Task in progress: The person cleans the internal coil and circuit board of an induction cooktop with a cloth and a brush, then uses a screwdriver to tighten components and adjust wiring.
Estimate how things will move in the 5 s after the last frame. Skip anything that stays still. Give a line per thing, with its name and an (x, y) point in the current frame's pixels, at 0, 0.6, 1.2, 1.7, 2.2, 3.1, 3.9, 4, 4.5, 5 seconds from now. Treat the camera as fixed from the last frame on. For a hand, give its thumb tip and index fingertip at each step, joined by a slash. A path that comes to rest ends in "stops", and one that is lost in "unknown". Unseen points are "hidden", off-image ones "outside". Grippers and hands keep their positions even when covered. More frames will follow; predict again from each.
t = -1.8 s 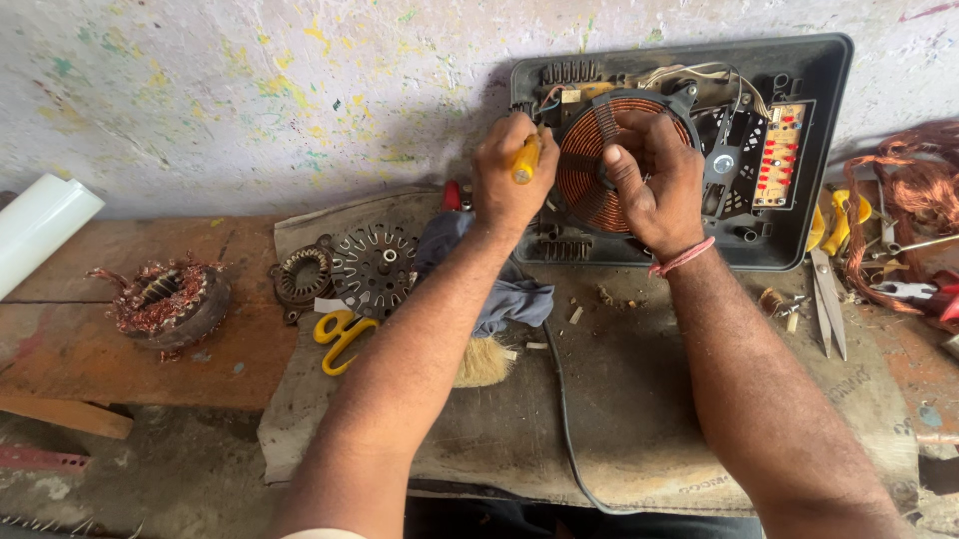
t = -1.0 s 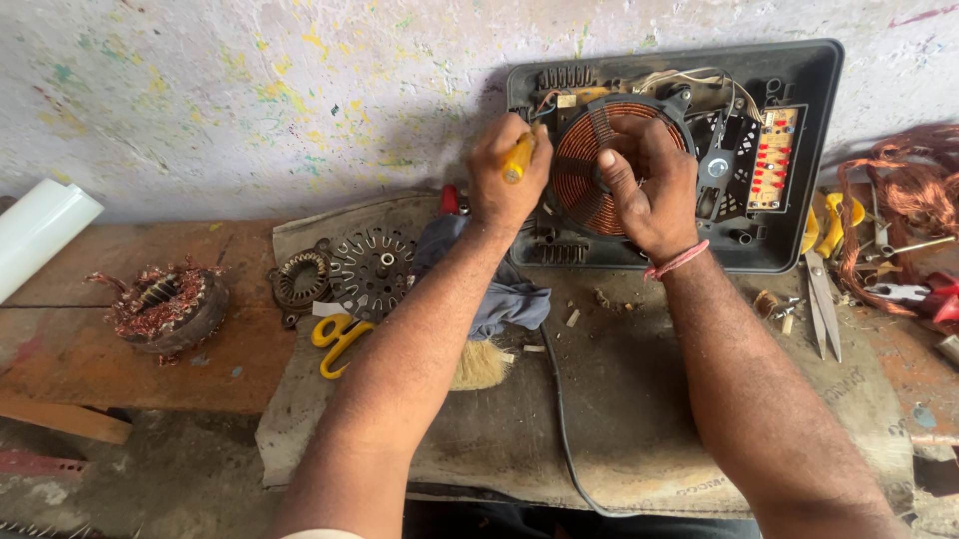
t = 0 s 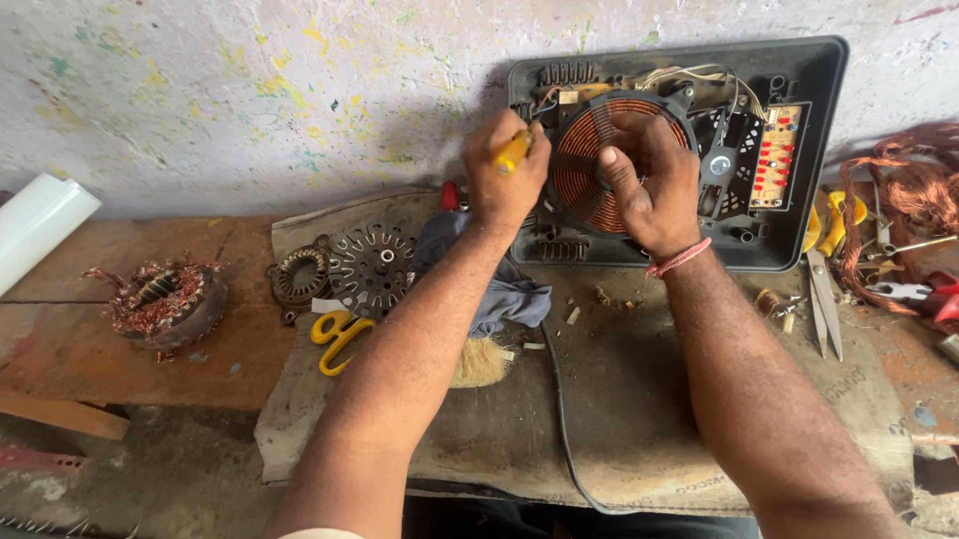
yellow-handled screwdriver: (515, 148) (521, 158) (507, 289) (704, 288) (711, 234) (601, 154) (607, 146) (607, 154) (597, 138) (613, 128)
left hand: (544, 131)/(532, 148) (550, 132)/(540, 148) (540, 252)/(522, 245) (546, 289)/(551, 268) (532, 227)/(525, 237) (513, 253)/(508, 232) stops
right hand: (605, 150)/(620, 122) (605, 149)/(619, 123) (567, 220)/(548, 195) (569, 284)/(567, 280) (625, 201)/(627, 201) (562, 138)/(567, 130) (562, 136)/(569, 125) (560, 138)/(563, 127) (554, 131)/(557, 121) (563, 122)/(566, 116)

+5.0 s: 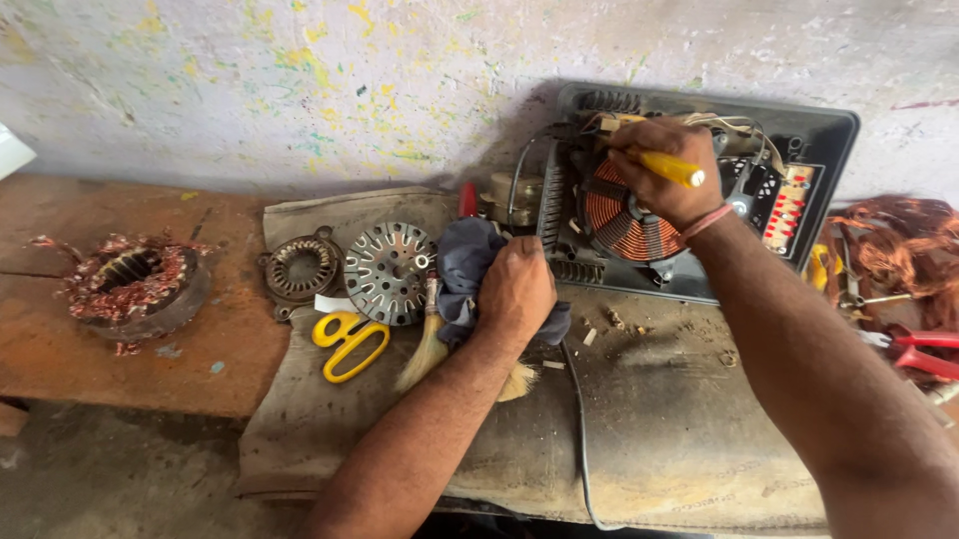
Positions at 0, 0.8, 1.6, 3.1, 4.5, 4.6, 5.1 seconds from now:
yellow-handled screwdriver: (659, 162) (643, 158) (668, 175) (763, 206) (809, 199) (787, 205) (801, 204)
right hand: (612, 148)/(616, 143) (603, 148)/(607, 147) (626, 156)/(626, 155) (746, 165)/(752, 170) (764, 167)/(771, 160) (752, 182)/(756, 173) (759, 181)/(765, 172)

